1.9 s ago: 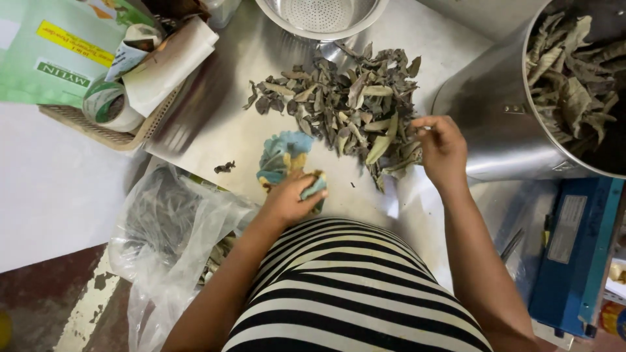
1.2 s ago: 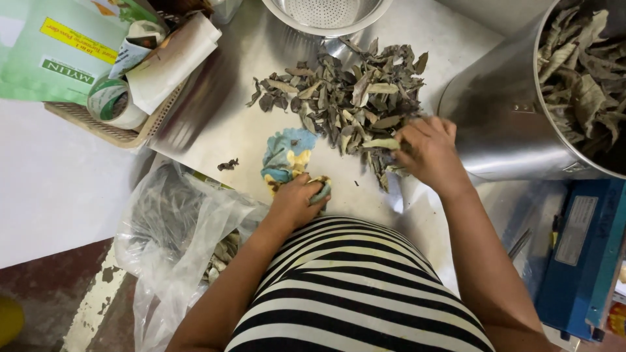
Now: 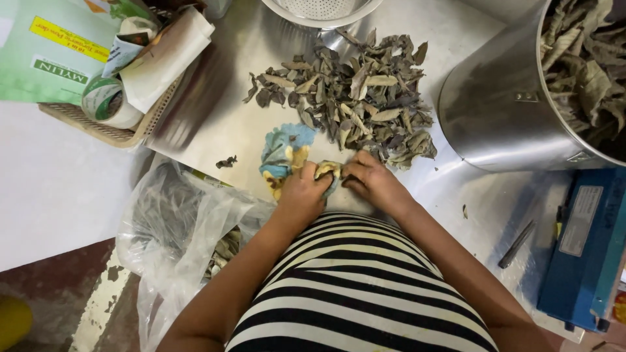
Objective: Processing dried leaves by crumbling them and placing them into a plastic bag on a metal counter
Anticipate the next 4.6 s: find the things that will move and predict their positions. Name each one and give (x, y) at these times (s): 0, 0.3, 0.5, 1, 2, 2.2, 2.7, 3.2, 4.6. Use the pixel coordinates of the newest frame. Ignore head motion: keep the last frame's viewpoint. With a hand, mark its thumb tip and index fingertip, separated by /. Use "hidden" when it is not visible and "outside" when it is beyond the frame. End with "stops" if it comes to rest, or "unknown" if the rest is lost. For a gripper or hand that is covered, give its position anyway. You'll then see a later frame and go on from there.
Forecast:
left hand: (322, 190)/(329, 180) (322, 189)/(329, 182) (322, 190)/(327, 183) (322, 189)/(329, 183) (329, 185)/(335, 182) (326, 188)/(329, 175) (324, 188)/(326, 173) (336, 181)/(337, 180) (319, 184)/(318, 186)
right hand: (344, 186)/(343, 178) (350, 177)/(350, 177) (352, 174)/(351, 174) (352, 175)/(344, 173) (353, 175)/(351, 180) (354, 176)/(350, 179) (352, 177)/(349, 179) (354, 175)/(353, 181) (364, 180)/(357, 180)

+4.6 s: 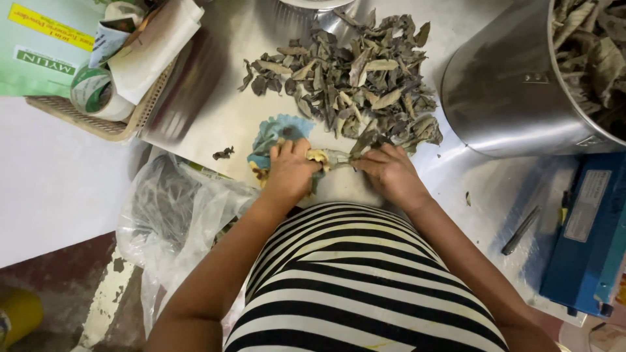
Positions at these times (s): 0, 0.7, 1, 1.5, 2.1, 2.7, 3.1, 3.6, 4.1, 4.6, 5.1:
blue and yellow floral cloth: (282, 151) (282, 150) (285, 151) (284, 151) (285, 153) (288, 148) (289, 146) (291, 152) (294, 136) (289, 146) (293, 156)
long pale green dried leaf: (339, 159) (344, 159) (341, 159) (335, 159) (328, 160) (340, 160) (347, 159) (363, 174) (357, 160) (361, 161) (361, 143)
left hand: (318, 173)/(317, 175) (333, 170)/(333, 166) (336, 175)/(341, 171) (332, 179)/(339, 176) (293, 178)/(292, 157) (325, 153)/(314, 136) (323, 154)/(314, 131) (354, 163)/(343, 145) (316, 136)/(303, 118) (341, 159)/(338, 152) (368, 190)/(365, 178)
right hand: (364, 168)/(357, 168) (358, 172)/(352, 172) (367, 174)/(351, 165) (369, 173)/(353, 162) (350, 170)/(347, 168) (356, 180)/(347, 168) (344, 154)/(339, 148) (358, 164)/(340, 143) (365, 169)/(344, 144) (361, 156)/(347, 138) (366, 155)/(354, 140)

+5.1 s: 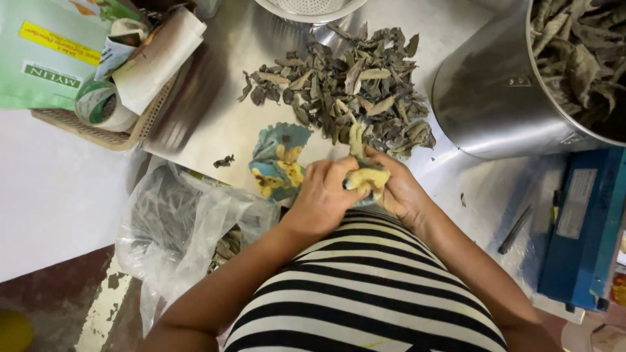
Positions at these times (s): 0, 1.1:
blue and yellow floral cloth: (293, 166) (322, 158)
long pale green dried leaf: (358, 152) (384, 152)
left hand: (367, 197)/(363, 185) (380, 177)/(373, 184)
right hand: (364, 163)/(352, 149) (383, 172)/(375, 167)

